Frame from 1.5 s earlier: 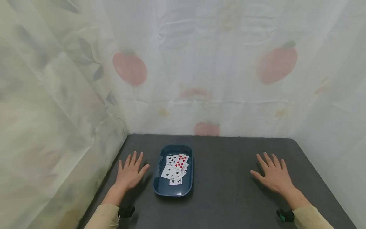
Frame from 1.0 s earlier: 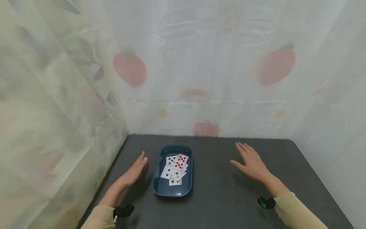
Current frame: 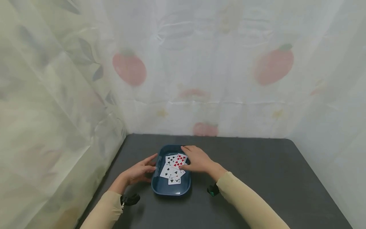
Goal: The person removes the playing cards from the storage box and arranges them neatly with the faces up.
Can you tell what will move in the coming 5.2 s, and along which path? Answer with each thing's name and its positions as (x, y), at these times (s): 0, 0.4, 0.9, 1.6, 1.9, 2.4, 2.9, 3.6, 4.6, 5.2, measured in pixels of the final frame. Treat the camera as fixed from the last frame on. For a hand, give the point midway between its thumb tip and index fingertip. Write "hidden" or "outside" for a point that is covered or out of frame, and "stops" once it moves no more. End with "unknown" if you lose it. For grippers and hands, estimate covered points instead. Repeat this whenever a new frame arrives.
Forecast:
red hearts playing card: (180, 162) (178, 162) (177, 164) (174, 167) (172, 171) (173, 172) (173, 172) (173, 174) (172, 175) (175, 168)
right hand: (177, 158) (172, 162) (173, 166) (169, 173) (168, 180) (170, 174) (170, 176) (170, 176) (169, 176) (172, 170)

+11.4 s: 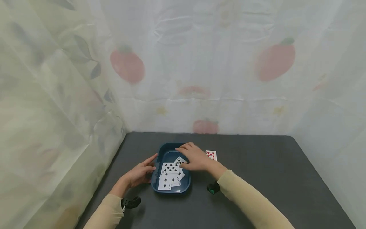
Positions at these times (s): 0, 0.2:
right hand: (173, 158) (169, 164)

